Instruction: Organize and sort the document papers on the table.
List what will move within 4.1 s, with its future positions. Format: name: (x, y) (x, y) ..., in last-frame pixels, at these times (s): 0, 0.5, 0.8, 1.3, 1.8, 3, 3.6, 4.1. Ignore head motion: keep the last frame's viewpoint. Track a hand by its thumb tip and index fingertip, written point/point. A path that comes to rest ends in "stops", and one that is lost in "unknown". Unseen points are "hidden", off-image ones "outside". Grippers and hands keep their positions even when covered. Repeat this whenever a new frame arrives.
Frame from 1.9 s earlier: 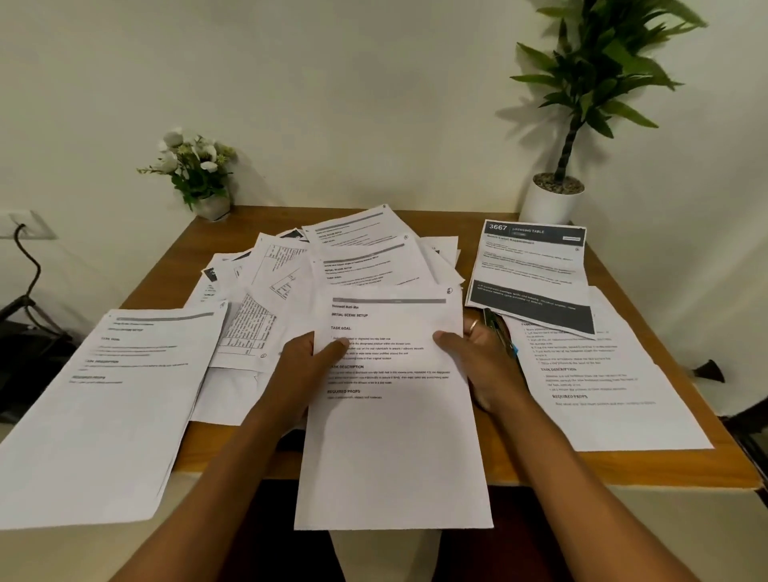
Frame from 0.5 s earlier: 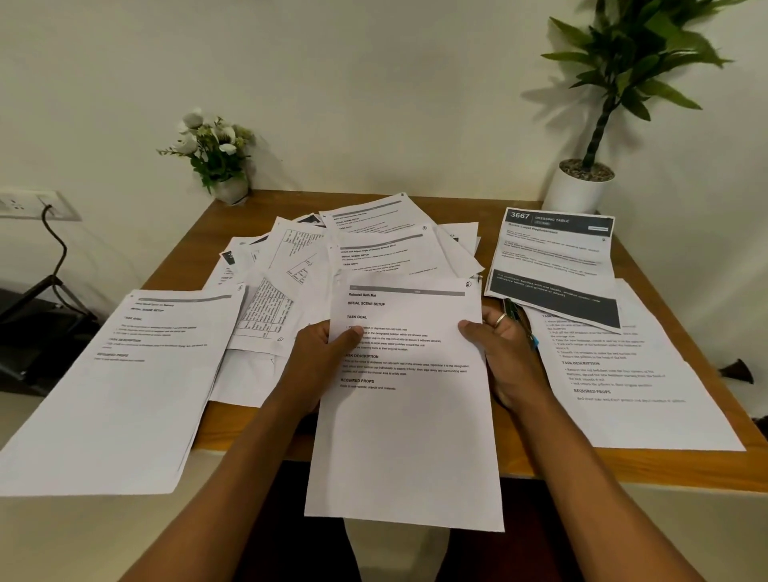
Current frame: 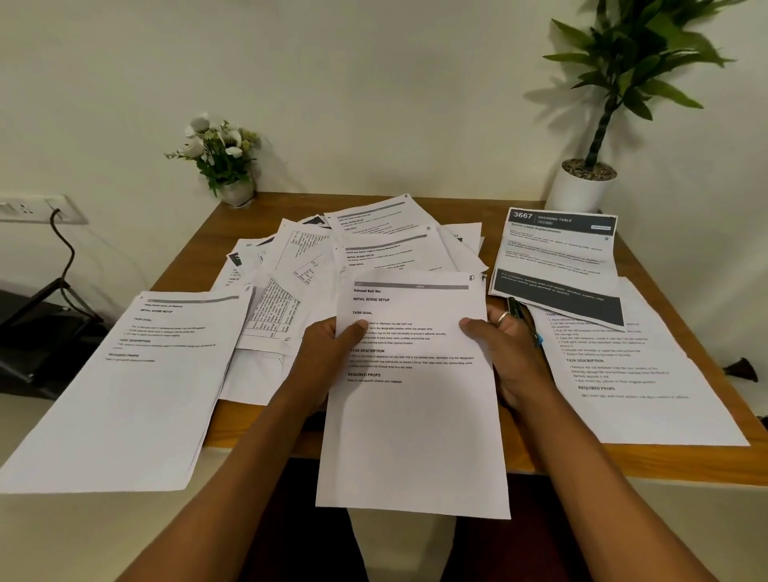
printed sheet with gray header and short text: (413, 386) (379, 355) (307, 364) (209, 369) (159, 384) (142, 383) stops
printed sheet with gray header and short text: (396, 252) (396, 252) (396, 252) (396, 252) (396, 252) (401, 300) (404, 301) (407, 345)
left hand: (363, 321)/(369, 326) (318, 301)/(319, 300) (266, 328)/(267, 316) (170, 340)/(171, 332) (144, 360)/(117, 307) (384, 338)/(341, 301) (349, 303)/(350, 298) (358, 320)/(362, 311)
right hand: (462, 323)/(459, 307) (428, 333)/(423, 307) (367, 344)/(359, 319) (306, 357)/(317, 318) (362, 343)/(363, 323) (458, 309)/(461, 293) (458, 334)/(459, 310) (454, 326)/(452, 307)

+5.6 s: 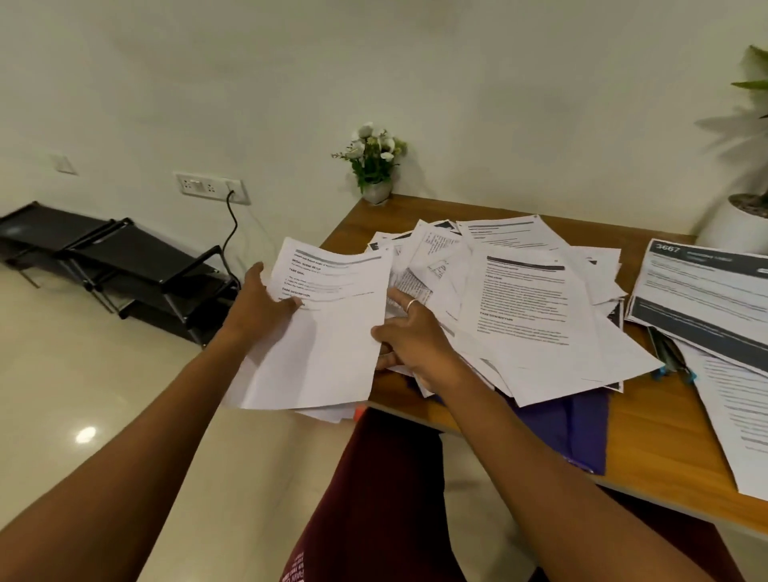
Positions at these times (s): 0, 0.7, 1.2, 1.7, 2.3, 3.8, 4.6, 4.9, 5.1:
printed sheet with gray header and short text: (322, 324) (287, 337) stops
printed sheet with dark header and dense text: (526, 318) (526, 318) (549, 308) (582, 316) (581, 356) (723, 429) outside outside outside
left hand: (300, 299)/(262, 267) (410, 305)/(403, 282) (509, 332)/(464, 293) (502, 350)/(515, 340) (524, 334)/(526, 327) (633, 389)/(640, 378) (716, 453)/(715, 439) (745, 453)/(747, 441) (732, 448)/(721, 450)
right hand: (374, 335)/(385, 289) (508, 319)/(506, 309) (589, 337)/(597, 318) (605, 327)/(610, 315) (609, 343)/(606, 323) (749, 386)/(764, 364) outside outside outside

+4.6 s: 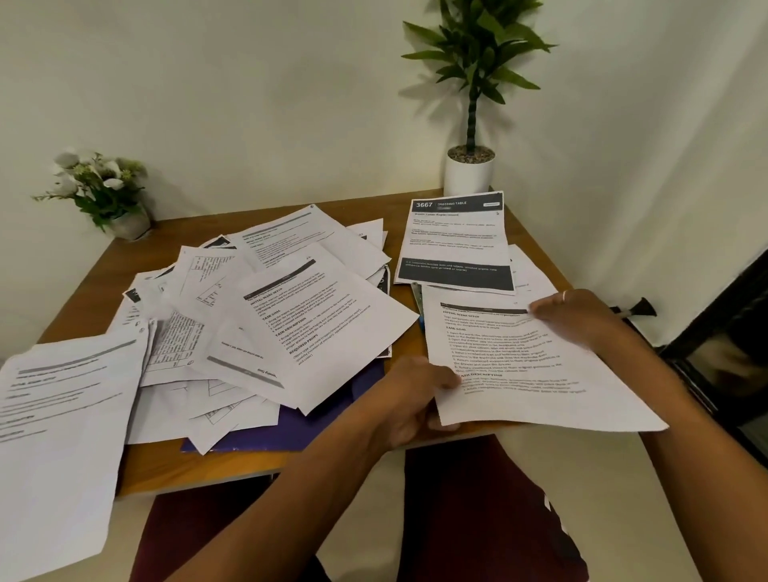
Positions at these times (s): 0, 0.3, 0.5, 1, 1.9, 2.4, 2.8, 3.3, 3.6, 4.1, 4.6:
printed sheet with dark header and dense text: (516, 358) (527, 353) (527, 351) (530, 366) (514, 327) stops
printed sheet with dark header and four text sections: (314, 322) (314, 322) (314, 322) (314, 322) (314, 322) (314, 322) (301, 328) (308, 327) (339, 340) (416, 359) (567, 383)
left hand: (455, 381)/(459, 367) (470, 373)/(473, 361) (465, 372)/(465, 374) (479, 391)/(472, 401) (488, 370)/(484, 378) (315, 337)/(319, 355) (266, 355)/(250, 349) (260, 337)/(261, 329) (284, 349)/(288, 343) (338, 343)/(345, 333) (471, 373)/(456, 345)
right hand: (534, 308)/(533, 320) (531, 300)/(536, 309) (541, 281)/(534, 278) (552, 275)/(548, 293) (520, 284)/(525, 265) (383, 303)/(386, 292) (386, 306)/(385, 282) (396, 328)/(390, 315) (387, 323)/(385, 303) (444, 320)/(448, 283) (591, 348)/(581, 333)

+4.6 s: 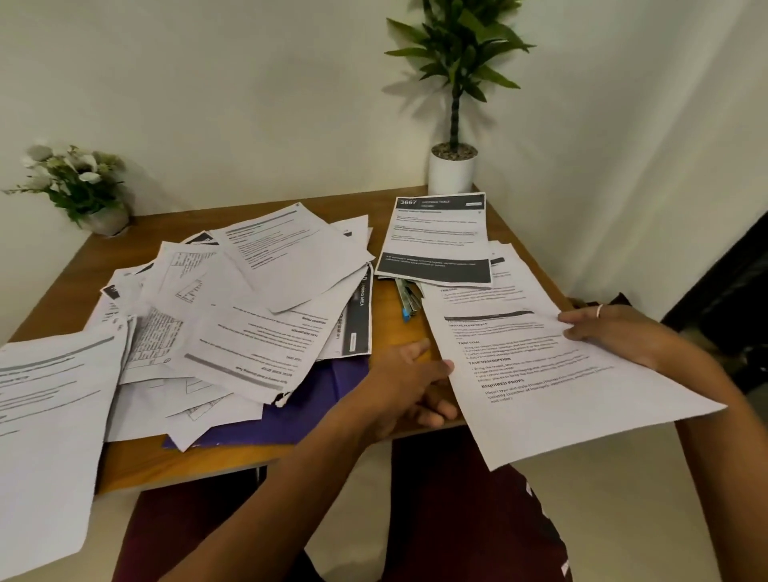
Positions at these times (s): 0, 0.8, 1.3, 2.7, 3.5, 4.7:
printed sheet with dark header and four text sections: (546, 372) (504, 325) (493, 323) stops
printed sheet with gray header and short text: (292, 254) (292, 254) (292, 254) (287, 264) (189, 345) outside
left hand: (453, 363)/(439, 337) (457, 373)/(448, 351) (321, 326)/(330, 320) (258, 303)/(264, 306) (124, 345)/(125, 337) (195, 376)/(192, 356)
right hand: (568, 338)/(559, 324) (514, 277)/(519, 267) (346, 283)/(341, 278) (360, 272)/(368, 255) (245, 325)/(238, 302) (282, 374)/(253, 345)

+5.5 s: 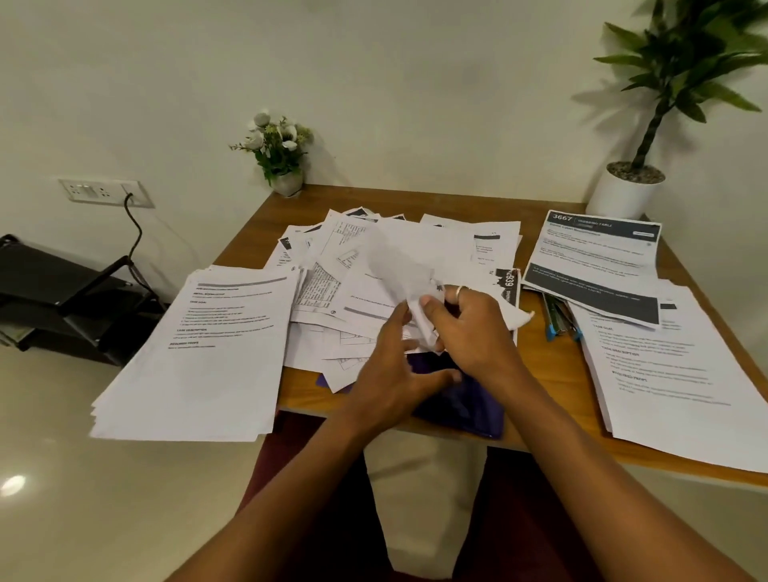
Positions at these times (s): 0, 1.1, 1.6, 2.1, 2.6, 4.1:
printed sheet with gray header and torn corner: (420, 294) (416, 349) (278, 328) (204, 359) (187, 354) (187, 354)
printed sheet with gray header and short text: (366, 294) (366, 294) (366, 294) (366, 294) (366, 294) (429, 214)
left hand: (460, 370)/(420, 303) (364, 313)/(361, 301) (228, 279)/(194, 267) (181, 330)/(174, 306) (322, 323)/(311, 297) (344, 250)/(312, 234)
right hand: (429, 294)/(428, 310) (465, 296)/(471, 277) (329, 330)/(326, 294) (277, 349)/(283, 317) (410, 319)/(403, 305) (492, 169)/(484, 160)

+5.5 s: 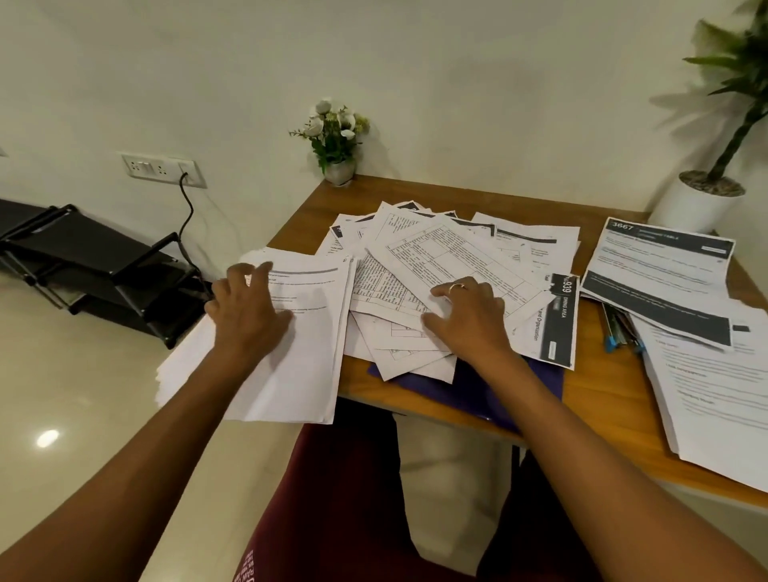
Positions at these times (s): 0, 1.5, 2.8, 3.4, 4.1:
printed sheet with gray header and short text: (288, 342) (276, 316) stops
sheet printed with a table: (458, 270) (468, 312) (547, 280) (531, 323) (537, 334)
sheet printed with a table: (382, 282) (382, 282) (460, 235) (548, 336) (548, 347)
left hand: (293, 318)/(266, 269) (429, 301)/(432, 285) (448, 192)/(452, 198) (450, 244)/(464, 265) (441, 293)/(403, 266)
right hand: (425, 316)/(432, 297) (481, 280)/(521, 248) (604, 279)/(600, 271) (577, 310)/(574, 297) (592, 317)/(588, 305)

